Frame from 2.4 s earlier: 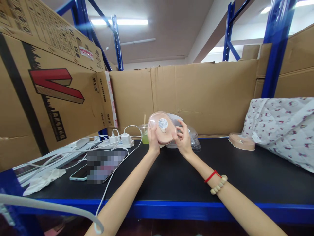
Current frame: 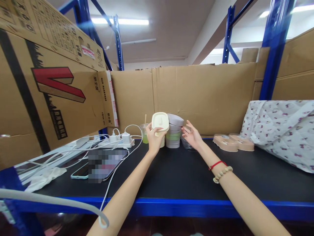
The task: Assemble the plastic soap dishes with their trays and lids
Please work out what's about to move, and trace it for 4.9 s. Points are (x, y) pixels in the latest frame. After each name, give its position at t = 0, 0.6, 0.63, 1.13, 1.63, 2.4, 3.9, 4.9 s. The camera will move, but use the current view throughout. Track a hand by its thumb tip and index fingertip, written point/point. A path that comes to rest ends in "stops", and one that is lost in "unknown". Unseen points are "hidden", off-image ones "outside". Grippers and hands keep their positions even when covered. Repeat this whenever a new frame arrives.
lavender soap dish base: (176, 120) (179, 120) (179, 120) (169, 129) (176, 125) (183, 119) (172, 126) (172, 128)
cream drain tray: hidden hidden hidden hidden (158, 130) hidden (171, 125) hidden
cream drain tray: (160, 122) (160, 124) (159, 124) (153, 137) (146, 158) stops
clear plastic lid: (191, 134) (191, 134) (191, 134) (191, 134) (191, 134) hidden (190, 128) (172, 122)
left hand: (164, 132)/(162, 129) (165, 130)/(160, 128) (164, 129)/(160, 128) (164, 134)/(161, 131) (158, 130)/(158, 131) unknown
right hand: (185, 125)/(186, 121) (192, 118)/(191, 123) (191, 118)/(191, 123) (174, 132)/(175, 131) (179, 129)/(179, 129) (184, 123)/(186, 127) (185, 130)/(189, 124) (168, 137)/(174, 122)

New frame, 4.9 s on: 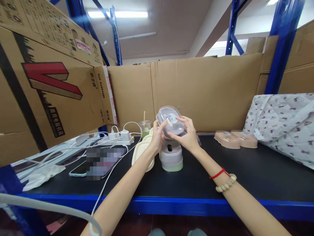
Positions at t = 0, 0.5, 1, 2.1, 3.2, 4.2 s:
lavender soap dish base: (170, 125) (194, 114) (208, 138) (212, 140) stops
green soap dish base: (172, 131) (172, 131) (172, 131) (175, 124) (171, 112) (175, 131)
cream drain tray: (143, 156) (143, 156) (143, 156) (148, 152) (171, 129) (177, 131)
clear plastic lid: (170, 119) (194, 111) (208, 135) (212, 137) stops
left hand: (169, 121)/(164, 119) (164, 120)/(162, 115) (162, 129)/(163, 127) (141, 142)/(142, 135) (161, 119)/(158, 111) unknown
right hand: (167, 134)/(173, 119) (186, 125)/(197, 111) (204, 141)/(205, 135) (177, 128)/(180, 125) (174, 126)/(174, 119) (181, 121)/(179, 121)

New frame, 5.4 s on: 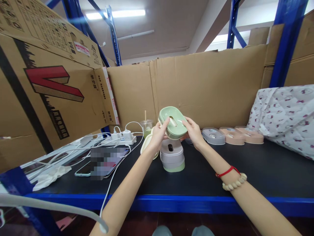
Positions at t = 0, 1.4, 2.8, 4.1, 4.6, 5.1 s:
green soap dish base: (173, 123) (170, 124) (177, 128) (171, 128) (170, 124) (206, 114)
clear plastic lid: hidden hidden (193, 128) (170, 121) (170, 119) (206, 109)
right hand: (180, 120)/(177, 118) (167, 138)/(167, 127) (188, 128)/(191, 122) (173, 128)/(175, 121) (174, 127)/(177, 118) (217, 112)/(218, 112)

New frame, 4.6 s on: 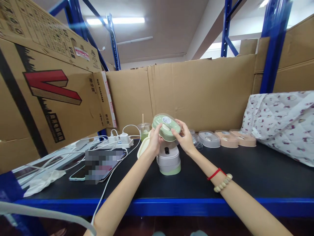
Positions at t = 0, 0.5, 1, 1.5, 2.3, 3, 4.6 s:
lavender soap dish base: (169, 153) (169, 153) (169, 153) (169, 153) (169, 153) (169, 153) (171, 134)
green soap dish base: (166, 128) (202, 118) (243, 130) (239, 129) (243, 131) stops
cream drain tray: (143, 147) (143, 147) (143, 147) (143, 147) (143, 147) (148, 152) (170, 133)
clear plastic lid: (166, 123) (201, 113) (242, 126) (239, 126) (243, 127) stops
clear plastic lid: hidden (191, 137) (191, 137) (191, 137) (186, 133) (187, 135) (194, 135)
left hand: (162, 123)/(163, 122) (167, 124)/(165, 122) (164, 127)/(162, 125) (162, 127)/(162, 125) (162, 130)/(164, 129) (154, 135)/(149, 135) (168, 126)/(168, 128)
right hand: (170, 130)/(174, 121) (212, 116)/(213, 116) (235, 125)/(253, 127) (237, 129)/(243, 123) (183, 133)/(185, 128) (180, 134)/(183, 133) (167, 148)/(166, 131)

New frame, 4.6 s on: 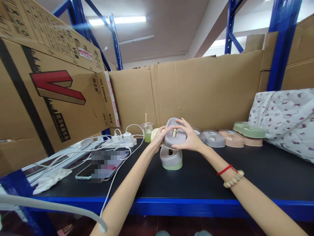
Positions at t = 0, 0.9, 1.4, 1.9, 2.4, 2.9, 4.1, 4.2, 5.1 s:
lavender soap dish base: (175, 133) (173, 131) (173, 133) (173, 133) (175, 128) (228, 130) (232, 132) stops
lavender soap dish base: (171, 156) (171, 156) (171, 156) (171, 156) (171, 156) (171, 156) (170, 149) (170, 149) hidden
clear plastic lid: (198, 135) (190, 133) (190, 121) (172, 126) (174, 124) (228, 127) (232, 128) stops
right hand: (171, 148)/(170, 131) (184, 135)/(188, 127) (184, 127)/(188, 119) (173, 135)/(173, 124) (172, 137)/(176, 120) (218, 132)/(228, 124) (190, 141)/(188, 134) (190, 141)/(188, 133) (161, 146)/(158, 140)

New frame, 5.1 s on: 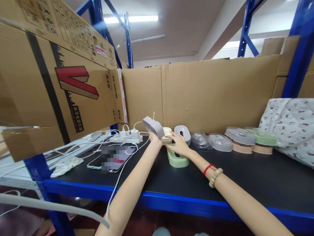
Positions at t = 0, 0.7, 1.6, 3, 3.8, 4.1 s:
lavender soap dish base: hidden (157, 125) (175, 131) (179, 132) (177, 131) (176, 128)
cream drain tray: (166, 134) (171, 126) (179, 130) (181, 130) hidden hidden
clear plastic lid: (200, 140) (200, 140) (200, 140) (198, 138) (176, 125) (175, 123)
right hand: (167, 145)/(164, 138) (169, 138)/(165, 139) (176, 127)/(176, 128) (192, 139)/(195, 134) (172, 131)/(176, 123) (171, 136)/(174, 125)

